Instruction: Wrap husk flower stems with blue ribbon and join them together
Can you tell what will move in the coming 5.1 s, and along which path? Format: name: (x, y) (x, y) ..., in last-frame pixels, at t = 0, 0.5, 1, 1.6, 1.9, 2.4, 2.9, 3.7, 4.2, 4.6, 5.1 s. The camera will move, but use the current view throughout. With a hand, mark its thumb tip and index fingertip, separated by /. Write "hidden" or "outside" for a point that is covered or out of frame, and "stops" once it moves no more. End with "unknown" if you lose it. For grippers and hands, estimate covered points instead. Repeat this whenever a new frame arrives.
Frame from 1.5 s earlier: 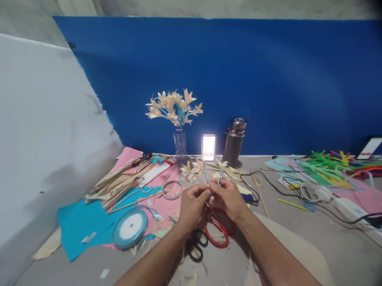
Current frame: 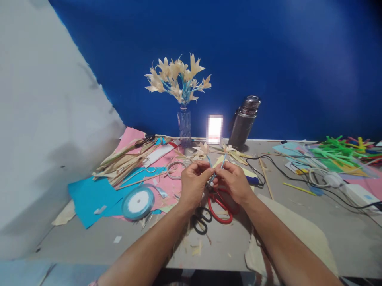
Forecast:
right hand: (215, 169)/(217, 172) (213, 171)/(215, 170) (212, 174)/(214, 173) (219, 164)/(219, 169) (220, 164)/(220, 169) (220, 164)/(221, 171) (224, 166)/(220, 171) (218, 170)/(218, 169) (215, 170)/(215, 170) stops

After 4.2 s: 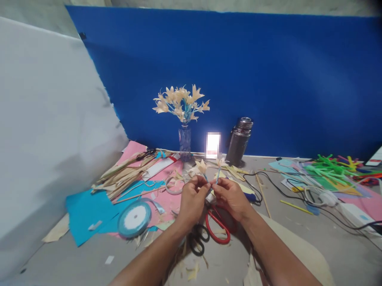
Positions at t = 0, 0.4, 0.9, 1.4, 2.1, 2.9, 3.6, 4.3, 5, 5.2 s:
husk flower with blue stem: (218, 172) (220, 174) (221, 173) (224, 172) (207, 188) (198, 199) (199, 203) (200, 202) stops
husk flower sprig with blue stems: (204, 172) (206, 174) (206, 174) (190, 170) (170, 166) hidden hidden hidden hidden hidden
left hand: (210, 183)/(208, 187) (212, 185)/(209, 186) (212, 185)/(209, 187) (201, 174)/(200, 175) (184, 187)/(185, 188) (195, 202)/(198, 206) (198, 211)/(203, 216) (197, 213)/(200, 219) (199, 211)/(198, 221) (199, 211)/(196, 224)
right hand: (212, 186)/(212, 185) (212, 186)/(212, 185) (212, 187)/(212, 184) (219, 180)/(218, 177) (209, 188)/(209, 182) (200, 199)/(198, 198) (199, 202)/(201, 207) (202, 199)/(204, 205) (204, 197)/(206, 201) (204, 195)/(207, 200)

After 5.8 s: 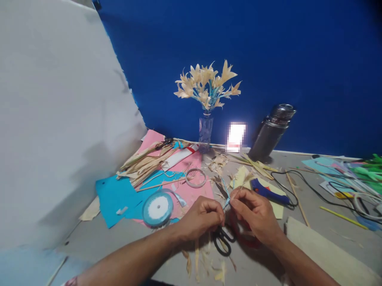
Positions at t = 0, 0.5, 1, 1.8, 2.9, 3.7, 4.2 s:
left hand: (221, 221)/(222, 227) (225, 219)/(222, 227) (227, 217)/(224, 230) (226, 219)/(223, 232) (161, 200)/(161, 203) (159, 196)/(161, 186) (162, 194)/(161, 186)
right hand: (232, 200)/(234, 207) (229, 197)/(231, 206) (228, 205)/(228, 207) (230, 201)/(231, 204) (237, 191)/(236, 192) (234, 195)/(231, 197) (233, 198)/(233, 202)

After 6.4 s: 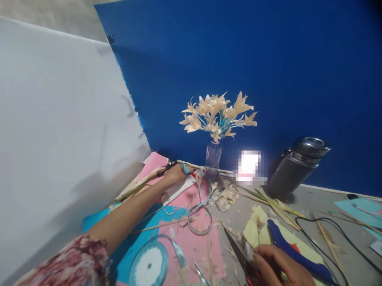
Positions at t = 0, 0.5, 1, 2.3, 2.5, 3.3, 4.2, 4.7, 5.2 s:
blue ribbon spool: (149, 265) (149, 265) (149, 265) (149, 265) (149, 265) (159, 262) outside outside outside
husk flower with blue stem: hidden hidden (254, 234) (225, 236) (210, 216) hidden hidden hidden hidden
small husk flower: hidden hidden (183, 161) (183, 192) hidden hidden hidden hidden hidden
left hand: (186, 176)/(184, 178) (187, 170)/(185, 170) (184, 170)/(182, 165) (179, 201)/(179, 206) (156, 218)/(151, 236) (170, 280)/(165, 232) outside outside outside

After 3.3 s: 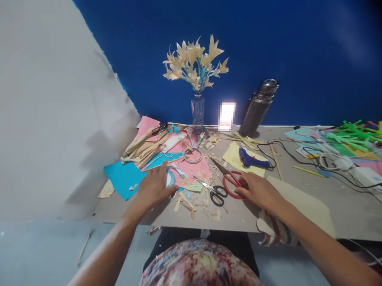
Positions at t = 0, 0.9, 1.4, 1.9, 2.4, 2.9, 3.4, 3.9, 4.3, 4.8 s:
blue ribbon spool: (168, 180) (175, 194) (189, 207) (193, 214) (181, 206) (168, 200) (173, 196) (173, 205) (174, 210) (172, 209)
black-handled scissors: (214, 191) (214, 191) (214, 191) (214, 191) (214, 191) (215, 191) (218, 199) (216, 204) (218, 213) (218, 216)
left hand: (177, 183)/(168, 165) (171, 179)/(186, 185) (194, 213)/(203, 194) (197, 198)/(208, 200) (188, 199)/(198, 191) (177, 193)/(184, 183) (177, 200)/(182, 177) (173, 221)/(190, 189) (166, 231)/(199, 207) (160, 226)/(198, 211)
right hand: (240, 188)/(243, 187) (230, 181)/(232, 182) (201, 189)/(203, 190) (213, 184)/(210, 184) (220, 172)/(221, 172) (221, 195)/(224, 196) (220, 215)/(218, 210) (212, 220)/(216, 214) (221, 238)/(214, 228) (220, 242)/(215, 233)

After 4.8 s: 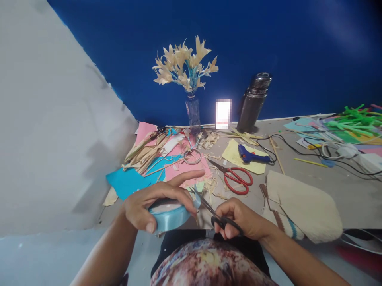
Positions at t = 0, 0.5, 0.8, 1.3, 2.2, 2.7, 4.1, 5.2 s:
blue ribbon spool: (169, 214) (184, 207) (189, 207) (179, 201) (169, 199) (185, 180) (162, 181) (154, 182)
black-handled scissors: (217, 217) (224, 210) (226, 212) (222, 211) (263, 176) (283, 180) stops
left hand: (153, 232)/(195, 213) (179, 221)/(207, 202) (183, 223)/(212, 203) (168, 204)/(202, 202) (158, 199)/(195, 200) (176, 172)/(201, 170) (169, 182)/(166, 170) (214, 161)/(210, 168)
right hand: (221, 242)/(216, 233) (239, 228)/(216, 227) (256, 226)/(215, 226) (240, 219)/(223, 236) (261, 180)/(249, 190) (288, 191)/(289, 188) (225, 149)/(226, 156) (222, 152)/(222, 158)

